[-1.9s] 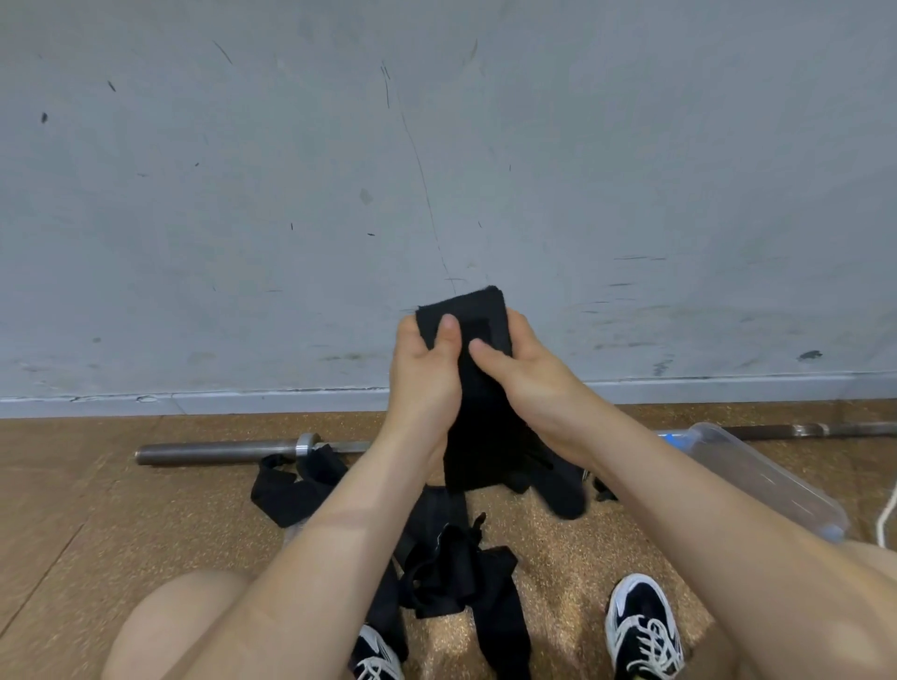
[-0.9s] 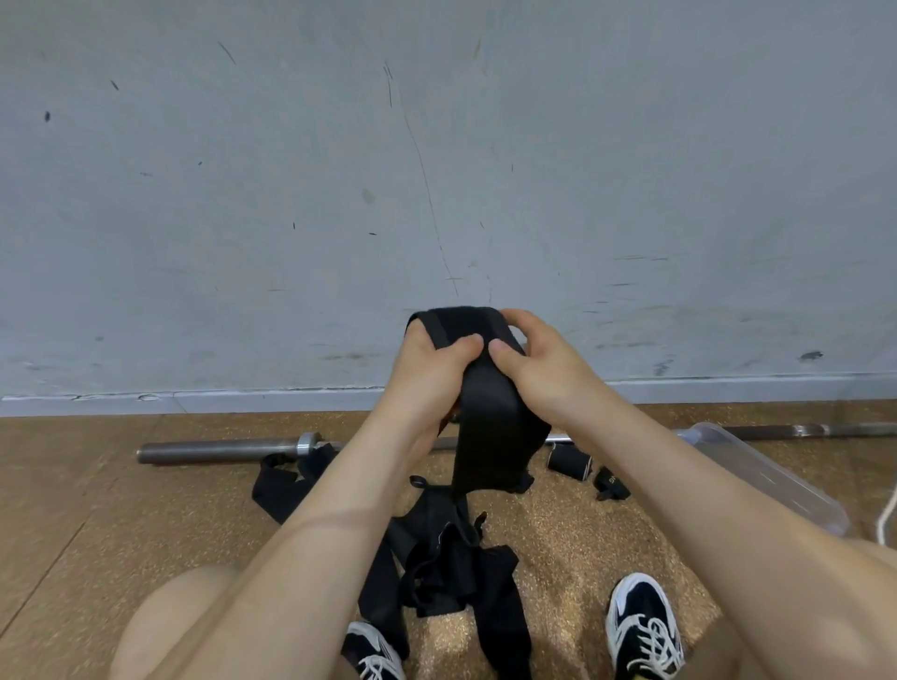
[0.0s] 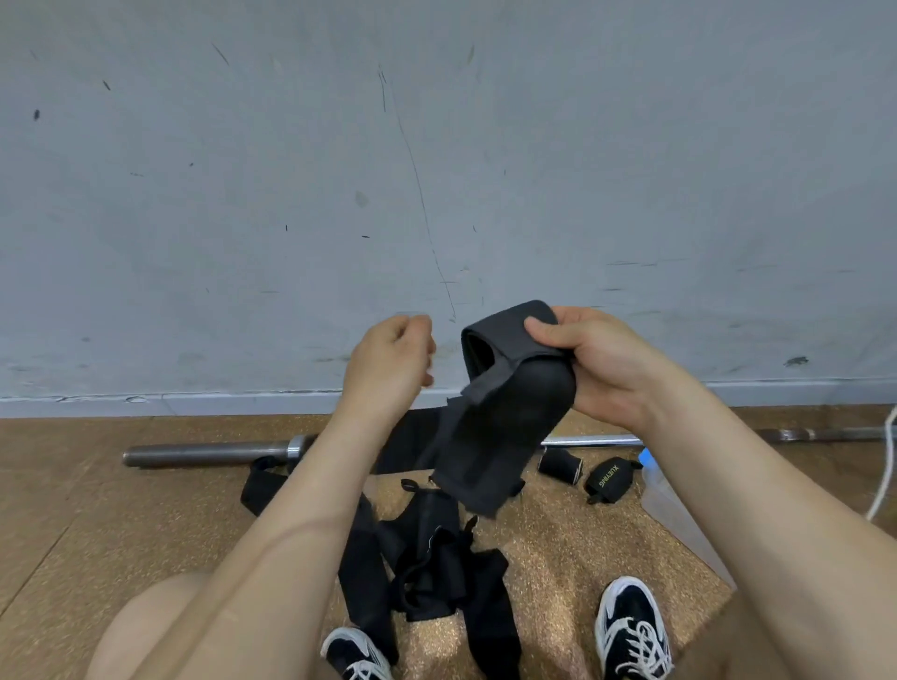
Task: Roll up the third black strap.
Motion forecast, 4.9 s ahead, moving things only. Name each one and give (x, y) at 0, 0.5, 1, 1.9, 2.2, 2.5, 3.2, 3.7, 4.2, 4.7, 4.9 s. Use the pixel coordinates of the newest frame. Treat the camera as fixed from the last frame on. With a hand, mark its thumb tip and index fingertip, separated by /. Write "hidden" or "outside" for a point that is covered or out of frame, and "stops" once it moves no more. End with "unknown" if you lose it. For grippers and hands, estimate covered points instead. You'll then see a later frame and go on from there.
black wrist straps with yellow lettering: (512, 386) (499, 405) (484, 394) (511, 367) (527, 364) (518, 361) (499, 311) (481, 320) (466, 335) (474, 314) (471, 308)
left hand: (419, 318)/(438, 351) (481, 347)/(494, 347) (461, 351)/(465, 340) (497, 405)/(496, 384) (482, 395)/(474, 367) (477, 450)/(497, 395) (445, 360)/(460, 345) (452, 354)/(465, 341) (435, 389)/(448, 362) (447, 352)/(443, 351) (447, 333)/(440, 337)
right hand: (521, 327)/(498, 329) (496, 324)/(496, 323) (500, 357)/(476, 337) (533, 309)/(520, 287) (581, 304)/(568, 281) (551, 308)/(533, 293) (459, 347)/(532, 234) (461, 382)/(506, 252) (458, 390)/(480, 284) (467, 362)/(509, 263) (464, 363)/(495, 256)

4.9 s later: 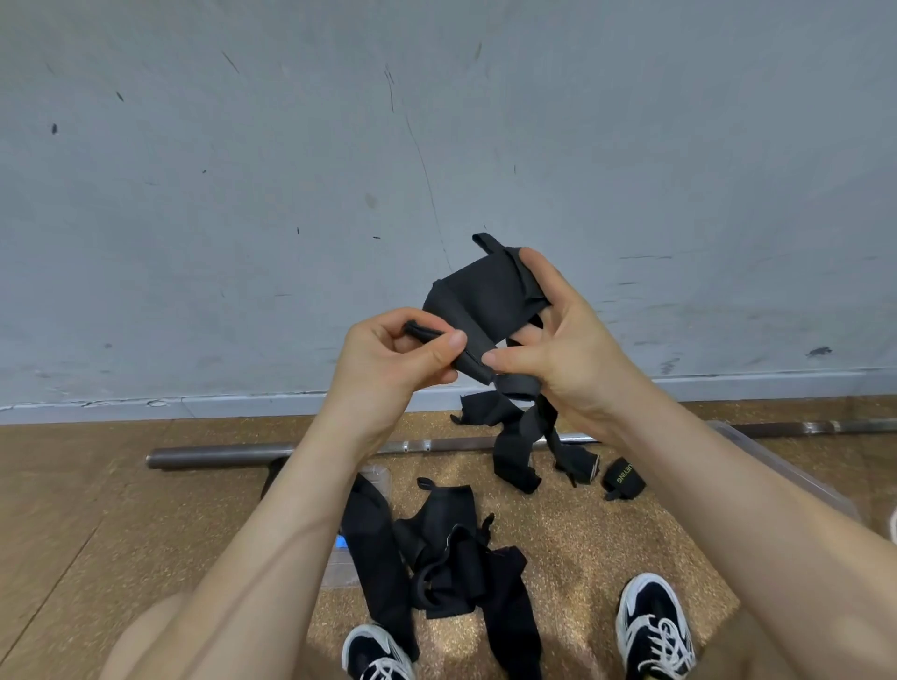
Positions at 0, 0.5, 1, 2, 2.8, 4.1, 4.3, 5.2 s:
black wrist straps with yellow lettering: (486, 308) (477, 332) (478, 331) (481, 339) (483, 331) (496, 338) (491, 337) (493, 364)
left hand: (464, 335)/(456, 339) (463, 344)/(446, 338) (450, 354)/(445, 349) (471, 379)/(458, 352) (463, 348)/(454, 339) (484, 352)/(469, 344) (476, 353)/(464, 341) (475, 341)/(472, 342)
right hand: (481, 364)/(509, 255) (460, 381)/(495, 281) (466, 370)/(496, 279) (466, 381)/(482, 292) (455, 381)/(496, 255) (490, 373)/(486, 294) (492, 369)/(481, 299) (500, 347)/(471, 317)

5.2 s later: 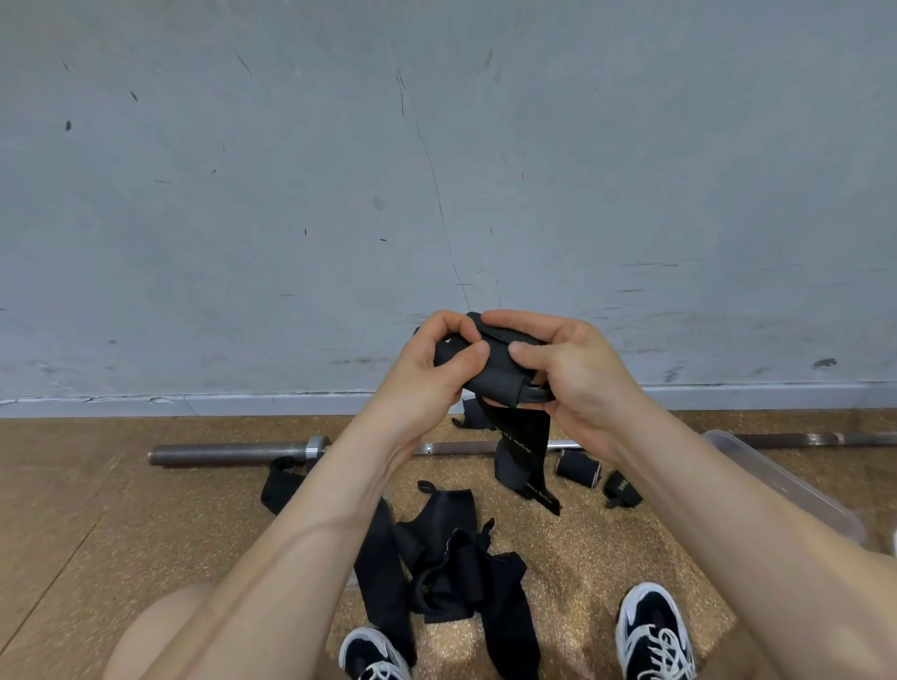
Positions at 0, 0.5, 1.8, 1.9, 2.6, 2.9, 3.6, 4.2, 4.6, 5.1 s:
black wrist straps with yellow lettering: (499, 367) (503, 350) (505, 416) (509, 408) (512, 406) (489, 378) (508, 375) (520, 390) (518, 383) (506, 383)
left hand: (482, 344)/(479, 345) (483, 343)/(476, 319) (524, 361)/(517, 377) (509, 348)/(500, 368) (511, 322)/(500, 311) (445, 284)/(435, 288) (458, 333)/(442, 311) (501, 331)/(496, 306) (490, 345)/(470, 309) (495, 330)/(489, 299)
right hand: (506, 351)/(478, 320) (503, 342)/(490, 305) (550, 403)/(521, 387) (546, 380)/(514, 347) (504, 315)/(481, 323) (497, 300)/(528, 340) (494, 330)/(514, 356) (500, 332)/(491, 344) (505, 324)/(489, 331) (500, 295)/(484, 322)

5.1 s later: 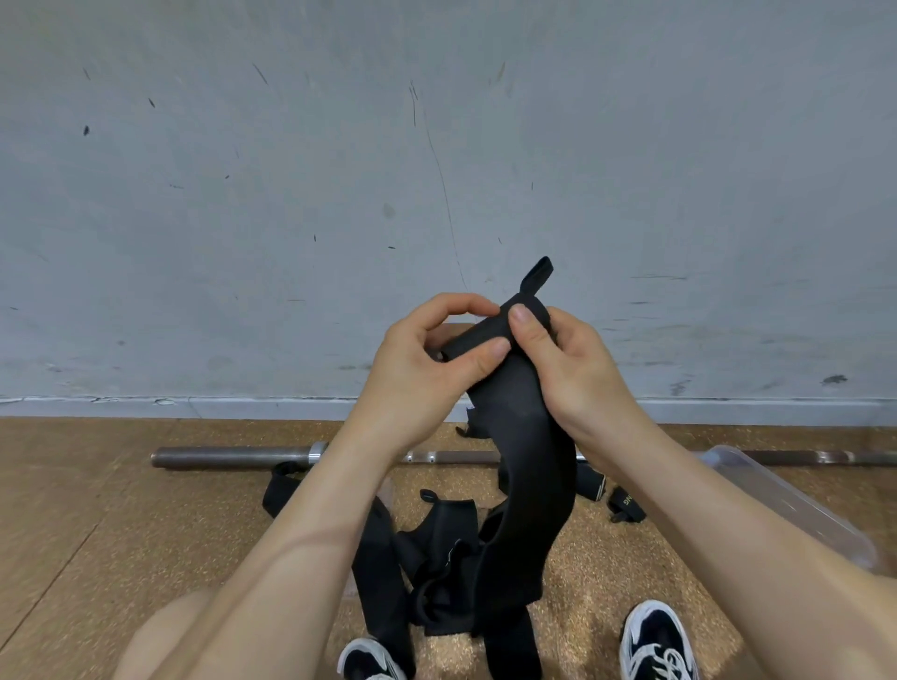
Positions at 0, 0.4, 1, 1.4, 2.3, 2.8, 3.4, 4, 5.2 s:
black wrist straps with yellow lettering: (516, 395) (505, 416) (496, 408) (505, 405) (499, 394) (508, 378) (527, 378) (530, 378) (541, 379)
left hand: (505, 342)/(500, 311) (491, 357)/(506, 315) (487, 345)/(481, 305) (500, 350)/(500, 304) (489, 334)/(483, 318) (491, 344)/(476, 294) (527, 355)/(504, 305) (527, 374)/(512, 302) (464, 319)/(483, 305)
right hand: (510, 306)/(493, 332) (509, 312)/(473, 348) (494, 327)/(464, 343) (508, 312)/(476, 345) (516, 340)/(493, 322) (510, 345)/(491, 342) (527, 309)/(499, 339) (524, 306)/(500, 335) (544, 359)/(512, 325)

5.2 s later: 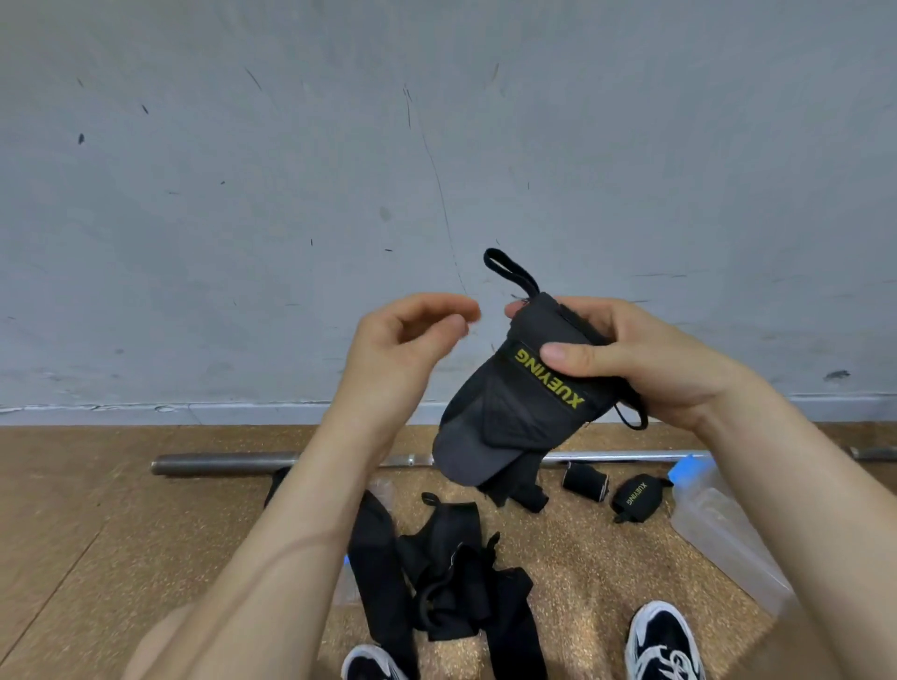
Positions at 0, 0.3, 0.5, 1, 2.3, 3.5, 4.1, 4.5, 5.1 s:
black wrist straps with yellow lettering: (540, 381) (538, 426) (538, 469) (531, 398) (495, 393) (540, 357) (537, 366) (531, 358) (525, 380)
left hand: (461, 322)/(480, 307) (529, 452)/(545, 428) (510, 473)/(525, 474) (483, 417)/(495, 406) (495, 359)/(452, 336) (411, 284)/(487, 349) (494, 385)/(488, 359) (514, 404)/(516, 390) (520, 405)/(523, 404)
right hand: (543, 361)/(509, 326) (523, 414)/(484, 338) (507, 455)/(457, 383) (525, 354)/(518, 351) (471, 381)/(477, 332) (546, 298)/(508, 303) (536, 309)/(519, 323) (533, 302)/(516, 332) (503, 322)/(492, 332)

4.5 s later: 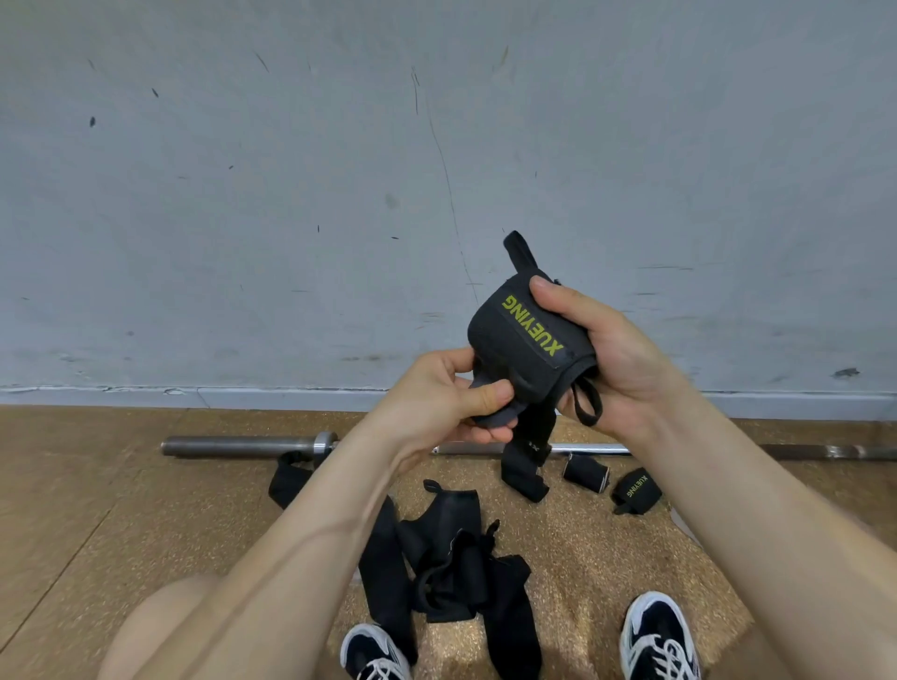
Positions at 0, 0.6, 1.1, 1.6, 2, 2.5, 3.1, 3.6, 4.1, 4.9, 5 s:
black wrist straps with yellow lettering: (530, 344) (522, 364) (524, 382) (497, 390) (509, 358) (506, 357) (501, 354) (488, 349) (487, 348) (532, 391) (520, 389)
left hand: (512, 390)/(514, 376) (515, 387)/(520, 389) (528, 411)/(523, 370) (513, 382)/(518, 368) (512, 363)/(512, 362) (503, 355)/(509, 339) (480, 320)/(511, 348) (486, 342)/(486, 332) (477, 309)/(496, 336) (530, 331)/(539, 331) (518, 321)/(524, 331)
right hand: (532, 287)/(514, 317) (502, 306)/(491, 317) (499, 316)/(505, 369) (491, 319)/(497, 336) (523, 275)/(537, 331) (522, 301)/(543, 345) (482, 334)/(490, 333) (503, 290)/(516, 350) (521, 274)/(502, 336) (573, 266)/(543, 322) (553, 267)/(526, 323)

